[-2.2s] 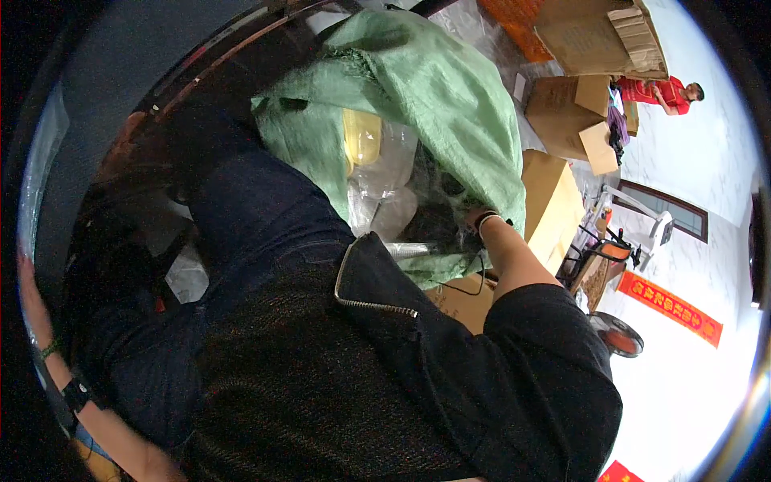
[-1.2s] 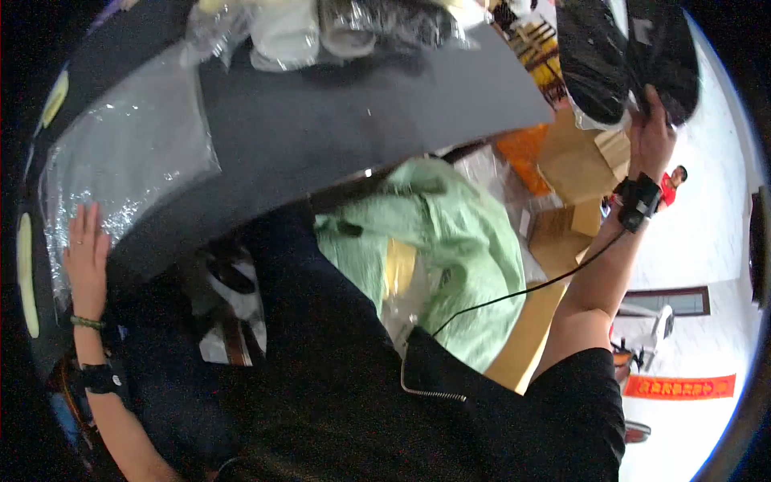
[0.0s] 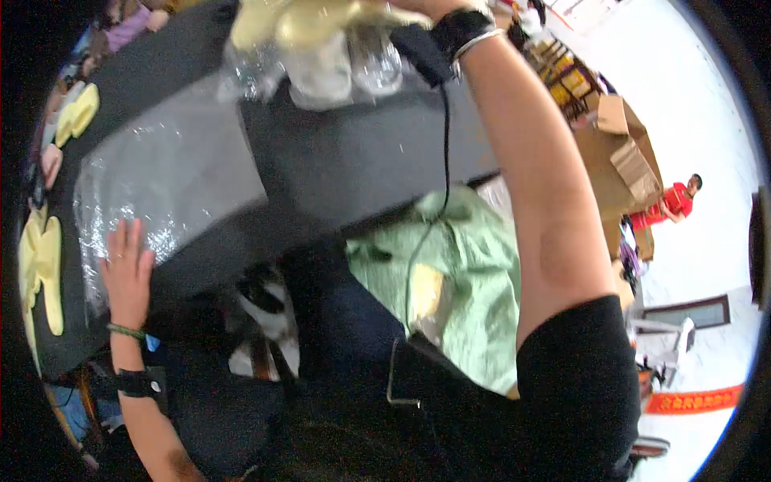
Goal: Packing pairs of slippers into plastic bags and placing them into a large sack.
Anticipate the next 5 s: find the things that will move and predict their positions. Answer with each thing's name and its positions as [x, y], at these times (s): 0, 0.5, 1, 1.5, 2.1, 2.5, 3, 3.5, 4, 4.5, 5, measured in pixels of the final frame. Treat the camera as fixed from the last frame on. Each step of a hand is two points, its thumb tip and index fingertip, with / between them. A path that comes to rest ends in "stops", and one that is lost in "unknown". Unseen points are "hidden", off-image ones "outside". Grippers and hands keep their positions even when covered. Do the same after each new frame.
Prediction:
bagged pair of yellow slippers: [425, 295] [425, 295] [425, 295] [425, 295] [425, 295] [425, 295] [425, 295] [425, 295] [440, 278] [446, 296] [533, 347]
left hand: [146, 251]/[136, 222] [134, 249]/[132, 220] [124, 262]/[119, 231] [132, 255]/[129, 225] unknown
right hand: outside [425, 276]/[421, 278] [450, 219]/[472, 200] [440, 240]/[453, 231] [438, 266]/[453, 269] [435, 263]/[441, 270] [421, 255]/[431, 262] [430, 258]/[429, 258] [422, 267]/[422, 263] [472, 271]/[470, 271] [552, 310]/[550, 278]

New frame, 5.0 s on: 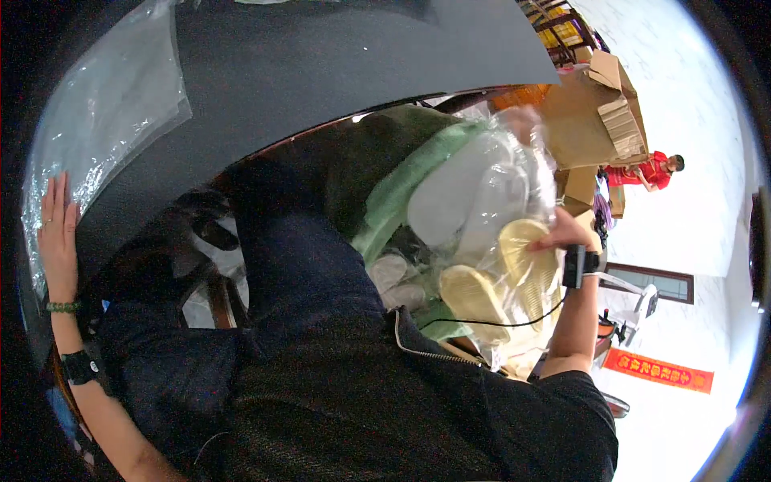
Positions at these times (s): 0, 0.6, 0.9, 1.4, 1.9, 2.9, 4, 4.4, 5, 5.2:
bagged pair of yellow slippers: [506, 287] [621, 125] hidden hidden outside stops
pair of white ribbed slippers: [464, 193] outside hidden hidden hidden hidden hidden hidden hidden hidden
clear plastic slipper bag: [476, 181] outside hidden hidden hidden hidden hidden hidden hidden hidden
empty clear plastic bag: hidden hidden hidden hidden hidden [538, 27] [540, 86] hidden hidden hidden
left hand: [65, 211]/[59, 180] [81, 204]/[70, 176] [83, 207]/[69, 180] [90, 206]/[74, 177] [91, 207]/[75, 178] [77, 212]/[68, 180] [81, 210]/[69, 179] [83, 207]/[66, 182] unknown
right hand: [528, 247]/[525, 212] [699, 107]/[709, 87] unknown

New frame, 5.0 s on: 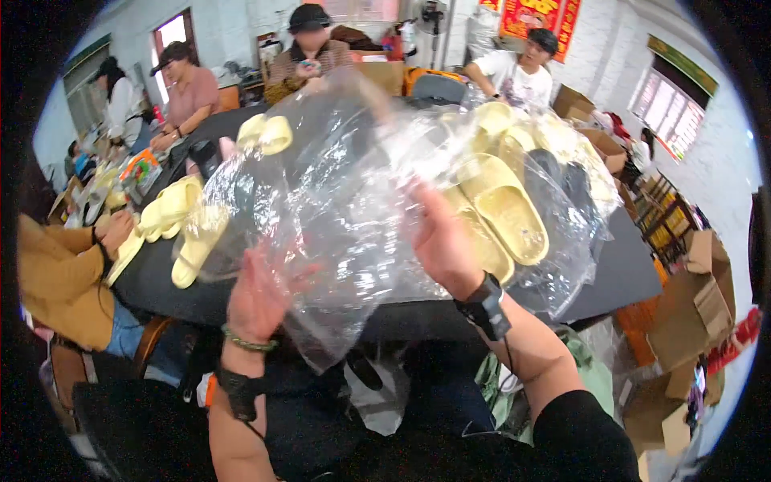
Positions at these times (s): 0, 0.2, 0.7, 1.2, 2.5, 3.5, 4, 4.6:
empty clear plastic bag: [319, 217] [327, 233] [326, 237] [349, 254] [355, 254] [337, 245] [321, 269] [329, 259]
left hand: [244, 248]/[282, 229] [225, 246]/[242, 229] [242, 245]/[262, 237] [264, 257]/[274, 256] [275, 239]/[284, 240] [282, 239]/[268, 252] [253, 284]/[248, 289] [223, 246]/[195, 223]
right hand: [427, 197]/[408, 182] [409, 256]/[389, 248] [407, 173]/[404, 160] [423, 179]/[419, 180] [366, 203]/[365, 172] [378, 260]/[374, 226] [359, 289]/[350, 253] [378, 254]/[381, 215]

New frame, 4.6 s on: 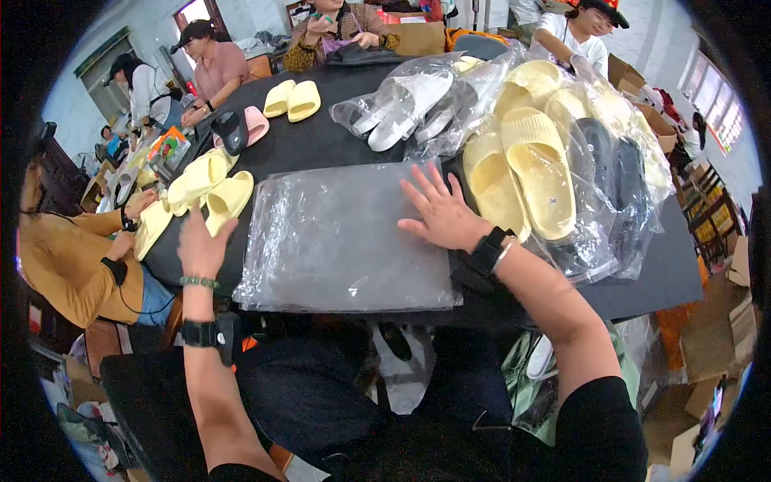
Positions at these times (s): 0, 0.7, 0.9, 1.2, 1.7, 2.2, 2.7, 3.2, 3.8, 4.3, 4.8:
pair of white ribbed slippers: [398, 108] [398, 108] [398, 108] [398, 108] [398, 108] [398, 108] [398, 108] [398, 108] [398, 108] [397, 104] [356, 152]
clear plastic slipper bag: [393, 104] [393, 104] [393, 104] [393, 104] [393, 104] [393, 104] [393, 104] [393, 104] [393, 104] [398, 99] [368, 128]
pair of light grey-white slippers: [541, 358] [541, 358] [541, 358] [556, 356] [562, 357] [661, 372] [713, 151] [313, 3] [256, 124] stops
left hand: [238, 222]/[210, 200] [359, 308]/[365, 252] [353, 304]/[362, 250] [363, 300]/[371, 244] [351, 303]/[361, 246] [359, 309]/[370, 251] [362, 305]/[374, 251] [386, 304]/[393, 257] [386, 306]/[393, 257] [387, 307]/[395, 256] [390, 301]/[395, 253]
right hand: [403, 227]/[408, 184] [465, 303]/[459, 277] [542, 353]/[538, 352] [542, 356]/[547, 349] [570, 336]/[565, 333] [701, 346]/[700, 343] unknown

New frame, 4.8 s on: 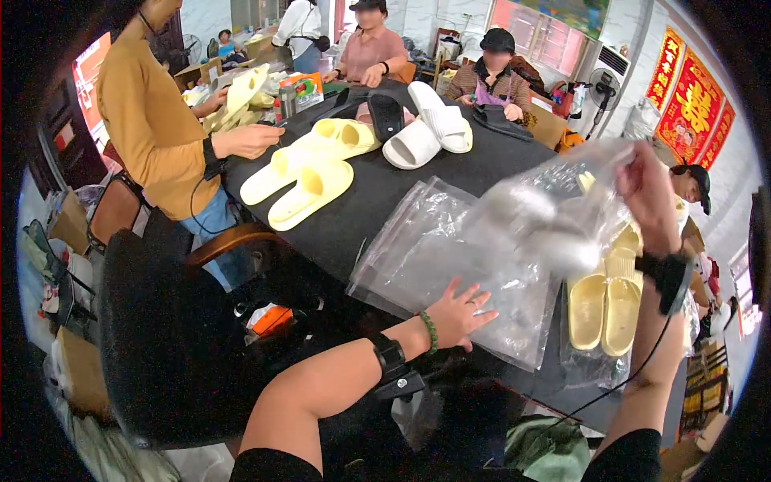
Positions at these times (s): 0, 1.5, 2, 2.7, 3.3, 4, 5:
pair of white ribbed slippers: [536, 227] [493, 274] [479, 266] [487, 268] [479, 272] [472, 265] [473, 266]
clear plastic slipper bag: [552, 214] [482, 270] [467, 264] [470, 269] [469, 268] [467, 267] [483, 270]
left hand: [468, 349]/[495, 313] [459, 348]/[478, 315] [456, 347]/[462, 307] [382, 222]/[379, 213] [418, 200]/[414, 190] [412, 189]/[411, 185] [518, 361]/[539, 336]
right hand: [634, 142]/[623, 146] [543, 291]/[560, 277] [532, 288]/[551, 273] [539, 286]/[556, 272] [534, 285]/[549, 274] [540, 278]/[551, 274] [553, 265]/[546, 257]

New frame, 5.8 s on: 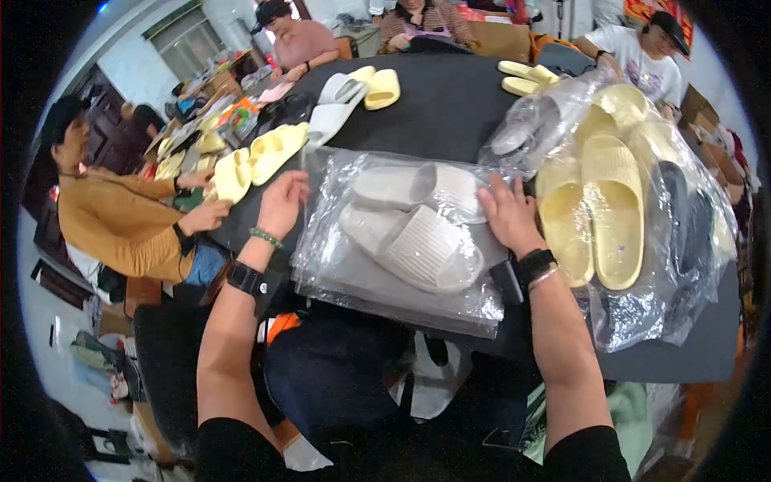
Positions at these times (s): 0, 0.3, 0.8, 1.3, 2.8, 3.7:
pair of white ribbed slippers: [416, 223] [416, 223] [418, 228] [382, 213] [369, 219] [313, 160]
clear plastic slipper bag: [398, 229] [412, 230] [415, 239] [379, 231] [435, 234] [424, 239]
left hand: [299, 186]/[304, 177] [334, 202]/[348, 188] [389, 213]/[406, 177] [345, 187]/[358, 170] [349, 212]/[349, 205] [507, 176]/[494, 142]
right hand: [482, 194]/[497, 177] [487, 197]/[502, 181] [478, 199]/[479, 197] [454, 190]/[468, 176] [484, 205]/[499, 182] [482, 208]/[499, 183]

